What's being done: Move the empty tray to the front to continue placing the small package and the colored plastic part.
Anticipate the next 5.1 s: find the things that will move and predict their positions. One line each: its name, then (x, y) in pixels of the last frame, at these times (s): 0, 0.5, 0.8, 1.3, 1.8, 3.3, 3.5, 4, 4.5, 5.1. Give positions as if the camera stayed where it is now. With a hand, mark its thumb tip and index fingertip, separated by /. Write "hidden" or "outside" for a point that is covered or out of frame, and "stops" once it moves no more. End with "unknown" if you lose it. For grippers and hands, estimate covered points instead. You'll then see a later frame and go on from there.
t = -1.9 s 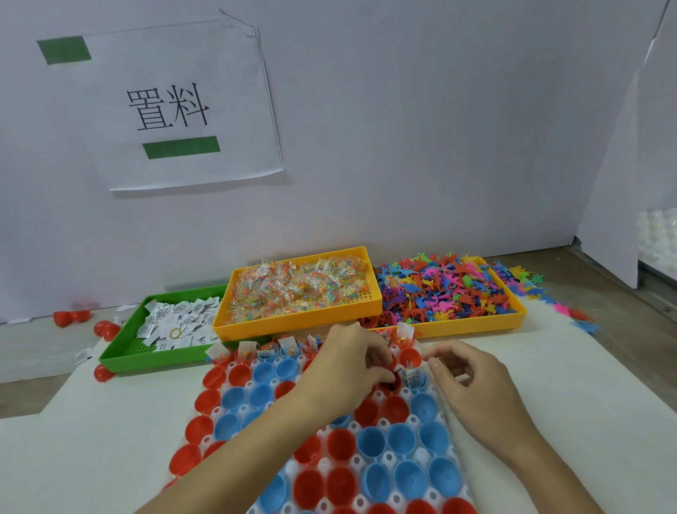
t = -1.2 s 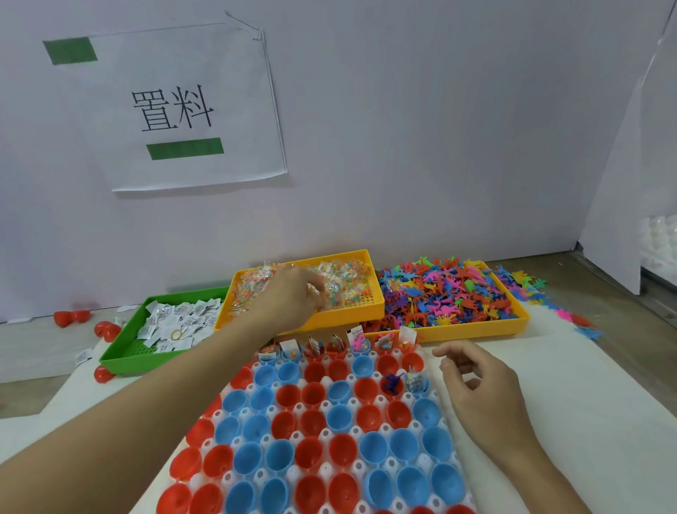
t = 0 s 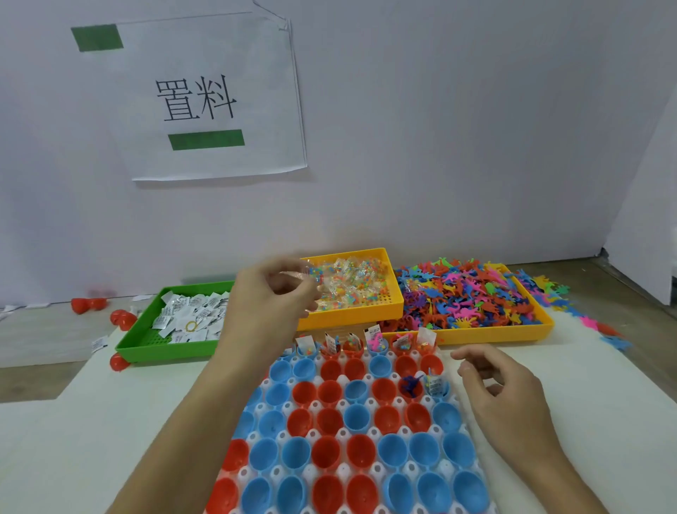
clear packet of multicolored beads: (313, 273) (336, 292) (356, 289) (350, 289) (352, 289) (359, 319) (361, 322) (409, 374) (403, 386) (405, 386)
left hand: (309, 281)/(315, 271) (336, 301)/(343, 295) (361, 299)/(367, 288) (351, 292)/(350, 291) (347, 289)/(342, 288) (376, 331)/(362, 300) (379, 335)/(369, 306) (339, 311)/(325, 284) (320, 299)/(311, 284) (305, 326)/(322, 332)
right hand: (462, 363)/(448, 361) (395, 278)/(378, 279) (360, 291)/(348, 280) (360, 290)/(350, 289) (364, 288)/(350, 287) (359, 316)/(352, 311) (363, 319)/(356, 316) (402, 362)/(398, 368) (402, 377)/(391, 381) (413, 378)/(400, 382)

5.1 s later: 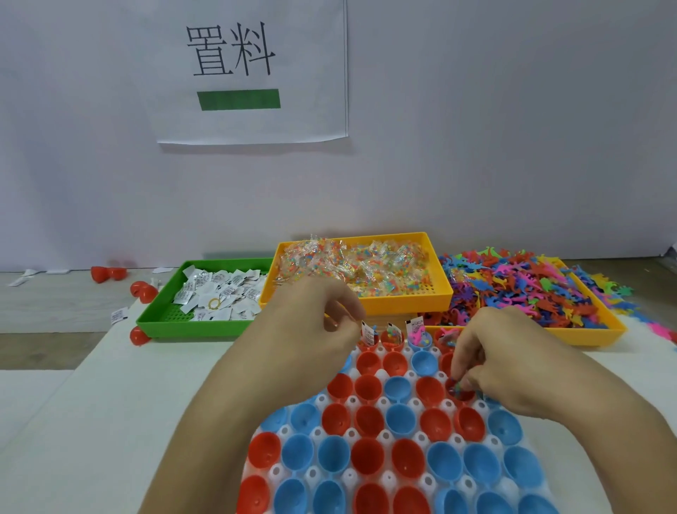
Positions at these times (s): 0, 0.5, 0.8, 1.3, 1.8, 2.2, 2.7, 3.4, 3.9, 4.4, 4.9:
small white paper packet: hidden hidden hidden hidden hidden (229, 280) (390, 273) (439, 287) (470, 371) (472, 381) (469, 384)
left hand: (350, 314)/(370, 322) (241, 291)/(247, 290) (257, 307)/(261, 297) (257, 306)/(260, 299) (244, 299)/(243, 298) (233, 275)/(228, 278) (371, 284)/(369, 276) (426, 301)/(412, 279) (381, 281)/(380, 276) (380, 282)/(383, 282) (377, 282)/(382, 287)
right hand: (463, 379)/(449, 383) (453, 362)/(438, 357) (452, 340)/(445, 344) (460, 326)/(455, 331) (456, 329)/(449, 328) (450, 332)/(441, 328) (419, 306)/(411, 287) (439, 298)/(436, 299) (467, 365)/(479, 374) (475, 374)/(473, 375) (463, 373)/(473, 379)

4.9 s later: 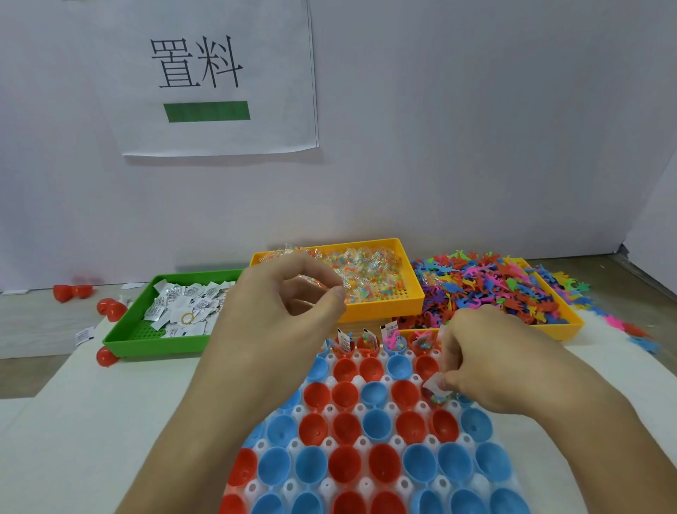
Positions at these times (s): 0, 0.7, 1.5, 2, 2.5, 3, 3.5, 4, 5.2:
blue plastic toy: hidden hidden hidden (470, 289) (371, 303) (369, 303) (365, 309) (398, 357) (403, 391)
left hand: (346, 291)/(350, 295) (351, 295)/(356, 301) (358, 303)/(363, 310) (362, 302)/(368, 307) (360, 308)/(375, 298) (364, 295)/(367, 303) (364, 313)/(370, 311) (353, 308)/(354, 312) (351, 309)/(352, 316)
right hand: (435, 374)/(445, 379) (423, 376)/(423, 374) (464, 305)/(449, 309) (458, 295)/(455, 278) (375, 314)/(365, 253) (373, 287)/(368, 299) (365, 303)/(357, 294) (390, 344)/(389, 357) (396, 372)/(388, 374)

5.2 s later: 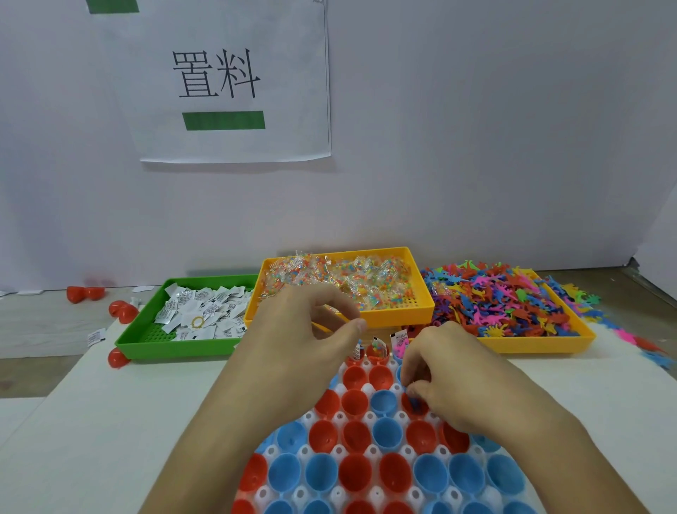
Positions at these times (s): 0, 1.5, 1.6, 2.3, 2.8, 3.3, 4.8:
clear packet of orange and yellow beads: hidden (363, 256) (349, 248) (380, 314) (377, 314) (378, 304) (417, 359)
left hand: (365, 316)/(365, 323) (364, 250)/(370, 254) (350, 237)/(360, 240) (383, 324)/(378, 312) (372, 309)/(367, 305) (373, 305)/(377, 311) (368, 327)/(368, 327)
right hand: (406, 381)/(398, 382) (404, 337)/(403, 346) (404, 333)/(402, 339) (386, 310)/(375, 302) (381, 311)/(380, 313) (383, 296)/(375, 308) (411, 343)/(411, 354)

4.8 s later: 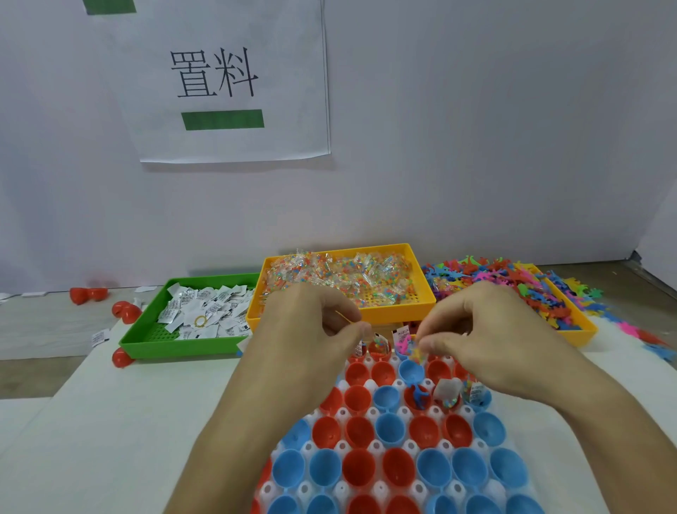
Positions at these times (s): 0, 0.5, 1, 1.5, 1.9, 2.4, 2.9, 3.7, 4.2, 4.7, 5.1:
clear packet of orange and yellow beads: (419, 354) (418, 397) (414, 397) stops
small white printed packet: hidden hidden hidden hidden hidden hidden (218, 298) (374, 320) (397, 344) (417, 383) (416, 388)
left hand: (370, 322)/(369, 323) (373, 318)/(366, 323) (372, 319)/(365, 322) (337, 333)/(334, 343) (211, 297)/(220, 298) (220, 317)/(222, 323) (219, 301)/(218, 300) (379, 320)/(370, 303) (359, 326)/(359, 308) (345, 313)/(341, 302) (344, 309)/(340, 302)
right hand: (413, 338)/(413, 349) (407, 380)/(403, 384) (412, 386)/(400, 386) (414, 384)/(395, 389) (404, 372)/(382, 372) (410, 349)/(396, 350) (406, 345)/(396, 348) (375, 319)/(370, 310) (402, 339)/(403, 342) (408, 370)/(411, 374) (407, 372)/(410, 376)

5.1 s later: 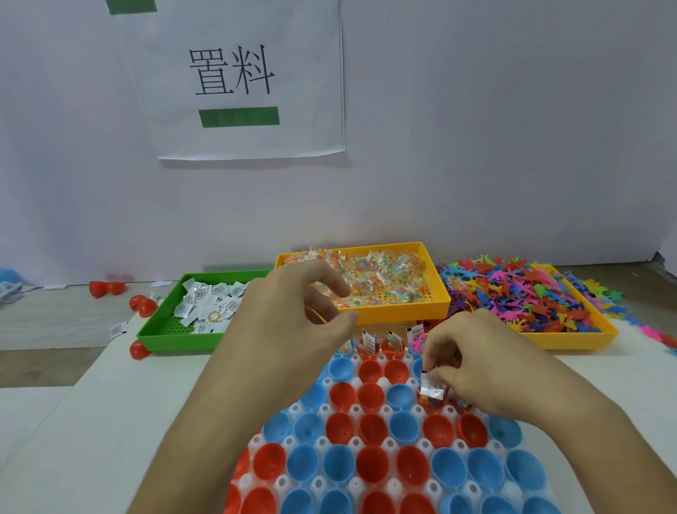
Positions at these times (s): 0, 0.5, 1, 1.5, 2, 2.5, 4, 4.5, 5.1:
yellow plastic toy: hidden hidden hidden hidden hidden (512, 326) (520, 309) (474, 290) (376, 324)
left hand: (360, 306)/(356, 298) (359, 306)/(355, 298) (361, 306)/(354, 299) (360, 306)/(354, 299) (359, 304)/(352, 299) (356, 295)/(351, 301) (358, 296)/(354, 303) (367, 298)/(364, 305) (377, 323)/(377, 321)
right hand: (420, 371)/(424, 375) (416, 368)/(416, 375) (418, 368)/(415, 372) (417, 386)/(419, 385) (415, 371)/(418, 380) (525, 317)/(513, 319) (527, 302)/(519, 314) (486, 279)/(475, 275) (379, 313)/(374, 318)

